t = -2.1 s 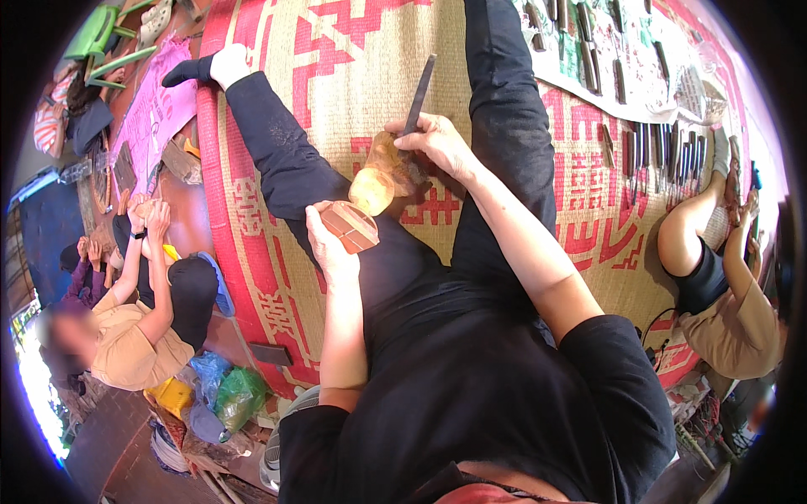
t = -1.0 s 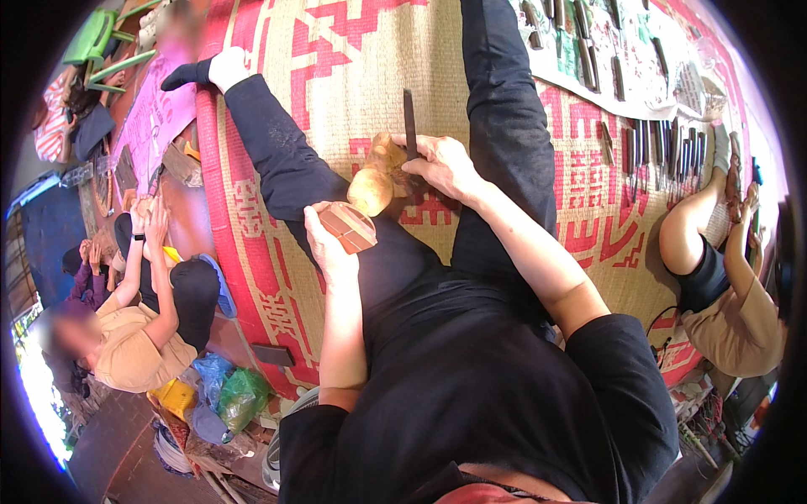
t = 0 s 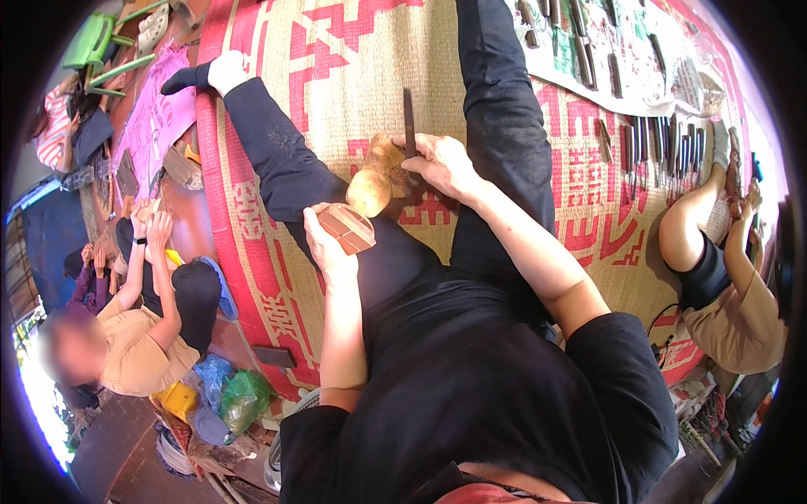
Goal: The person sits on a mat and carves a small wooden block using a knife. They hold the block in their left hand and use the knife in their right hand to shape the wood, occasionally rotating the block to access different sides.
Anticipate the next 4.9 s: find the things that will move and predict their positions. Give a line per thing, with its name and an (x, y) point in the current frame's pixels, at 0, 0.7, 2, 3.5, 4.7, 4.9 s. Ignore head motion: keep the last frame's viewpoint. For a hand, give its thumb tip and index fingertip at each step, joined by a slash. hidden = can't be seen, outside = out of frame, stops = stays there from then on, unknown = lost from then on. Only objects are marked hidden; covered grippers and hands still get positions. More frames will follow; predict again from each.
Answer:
long dark carving knife: (410, 130) (422, 104) stops
right hand: (410, 163)/(402, 144) (399, 122)/(401, 117) (399, 114)/(402, 115) stops

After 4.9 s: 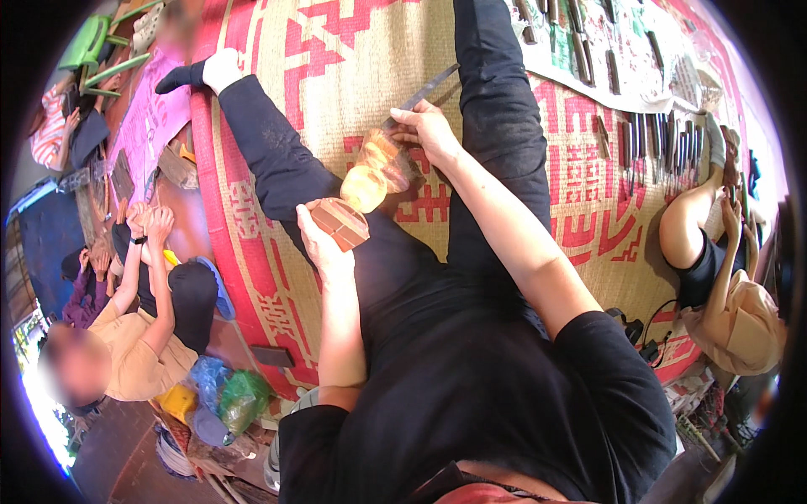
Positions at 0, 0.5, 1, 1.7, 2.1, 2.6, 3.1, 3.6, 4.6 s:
left hand: (294, 211)/(316, 203) (296, 210)/(312, 200) (293, 210)/(311, 201) (291, 209)/(298, 199) (291, 209)/(299, 197) (290, 209)/(298, 198) (291, 208)/(300, 197) (290, 206)/(305, 197) (295, 204)/(306, 194)
right hand: (393, 111)/(397, 112) (391, 117)/(393, 117) (391, 122)/(393, 121) (397, 118)/(397, 118) (395, 117)/(396, 115) (393, 123)/(392, 122) (386, 129)/(384, 123) (385, 128)/(384, 123) (383, 122)/(383, 117)

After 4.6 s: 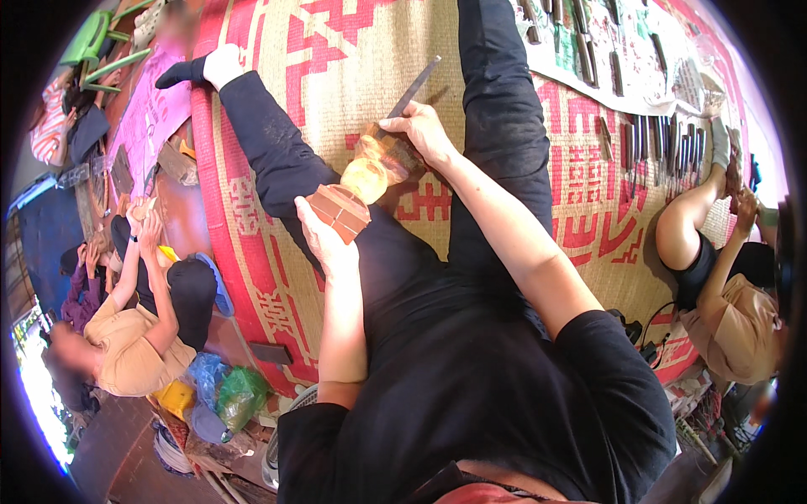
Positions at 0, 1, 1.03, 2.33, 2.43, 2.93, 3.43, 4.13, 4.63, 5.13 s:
carved wooden figurine: (364, 180) (369, 180) (369, 179) (367, 180) (367, 180) (364, 180) (364, 180) (362, 167) (354, 167) (384, 161)
long dark carving knife: (403, 102) (423, 94) (427, 94) (413, 96) (428, 92) (426, 89) (418, 93) (427, 95) stops
left hand: (295, 201)/(306, 191) (300, 201)/(317, 190) (299, 202)/(317, 190) (299, 201)/(313, 190) (298, 202)/(312, 190) (294, 204)/(311, 193) (294, 203)/(306, 192) (309, 182)/(327, 168) (314, 169)/(310, 151) (366, 140)/(357, 136)
right hand: (385, 120)/(386, 114) (397, 110)/(396, 107) (400, 107)/(399, 104) (391, 115)/(390, 110) (400, 108)/(400, 106) (397, 112)/(398, 109) (396, 116)/(395, 114) (404, 111)/(406, 110) (406, 116)/(408, 115) (403, 121)/(405, 121)

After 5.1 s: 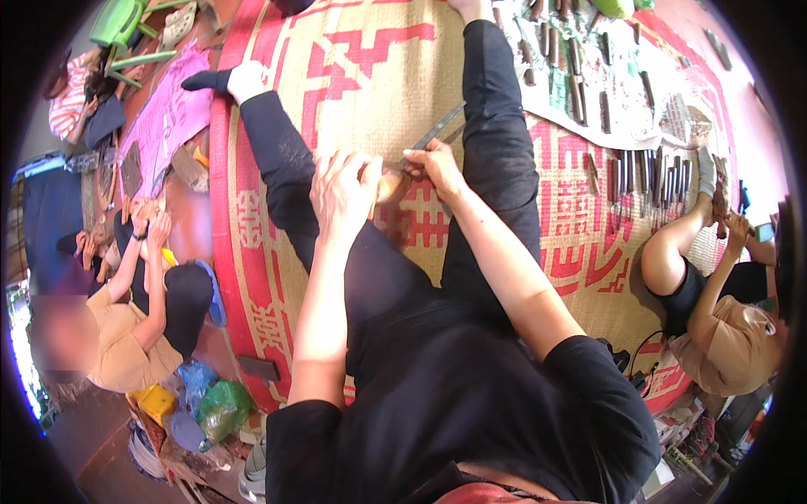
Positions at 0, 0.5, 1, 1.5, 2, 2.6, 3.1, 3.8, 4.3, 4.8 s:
carved wooden figurine: (387, 185) (359, 176) (355, 180) (362, 180) (365, 181) (367, 184) stops
long dark carving knife: (430, 135) (432, 131) (440, 126) (435, 129) (432, 129) (420, 136) (415, 136) (428, 128) (423, 131) (409, 140)
left hand: (373, 165)/(365, 161) (323, 167)/(321, 170) (315, 173)/(320, 177) (331, 174)/(327, 178) (339, 176)/(338, 178) (350, 181)/(344, 180) (358, 175)/(352, 177) stops
right hand: (406, 152)/(408, 153) (409, 150)/(412, 150) (415, 145)/(419, 144) (413, 148)/(418, 145) (410, 149)/(416, 146) (396, 158)/(398, 151) (397, 154)/(398, 149) (400, 151)/(400, 146) (392, 154)/(394, 152) (389, 161)/(391, 157)

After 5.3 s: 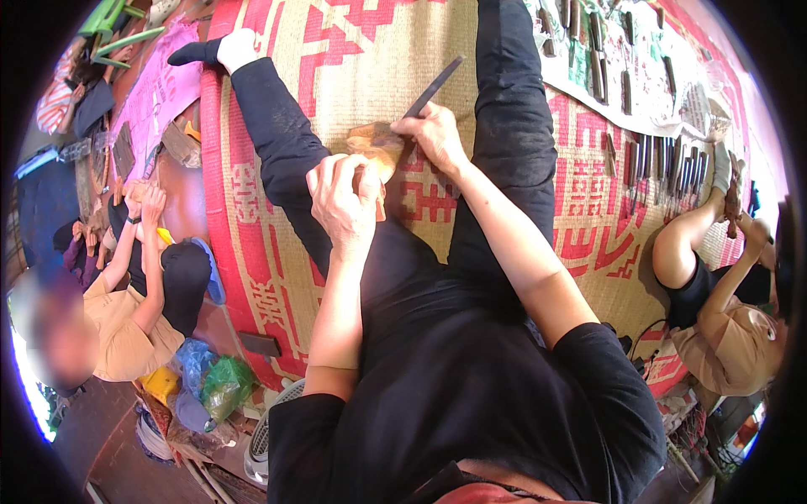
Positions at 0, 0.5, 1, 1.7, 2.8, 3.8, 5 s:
long dark carving knife: (421, 102) (433, 95) (433, 97) (423, 108) (443, 97) (430, 106) (426, 109)
left hand: (372, 164)/(362, 162) (388, 176)/(374, 171) (393, 179)/(377, 174) (398, 179)/(386, 179) (395, 169)/(380, 170) (388, 169)/(374, 167) (368, 158)/(357, 156)
right hand: (399, 124)/(399, 119) (405, 120)/(405, 116) (403, 125)/(403, 121) (399, 141)/(409, 137) (414, 127)/(413, 124) (406, 133)/(406, 130) (403, 134)/(399, 128)

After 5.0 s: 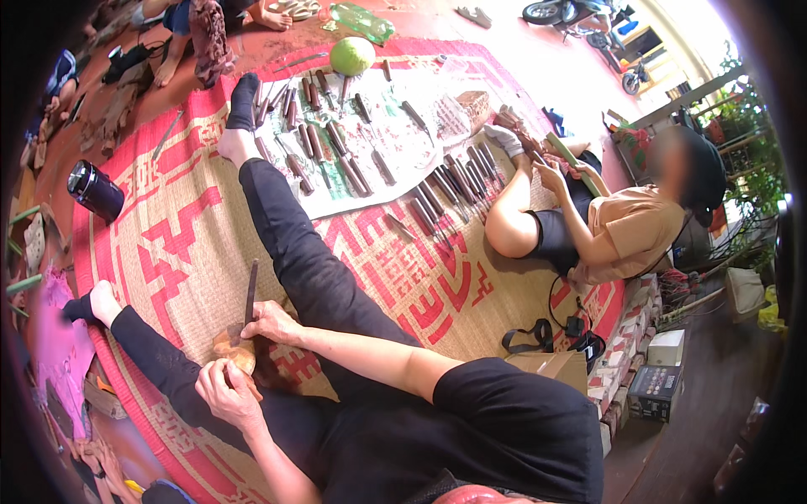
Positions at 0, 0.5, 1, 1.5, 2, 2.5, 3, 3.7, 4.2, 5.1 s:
long dark carving knife: (250, 300) (253, 294) (256, 285) (254, 292) (251, 305) (251, 301) (257, 285) (254, 289) (257, 280) (249, 296)

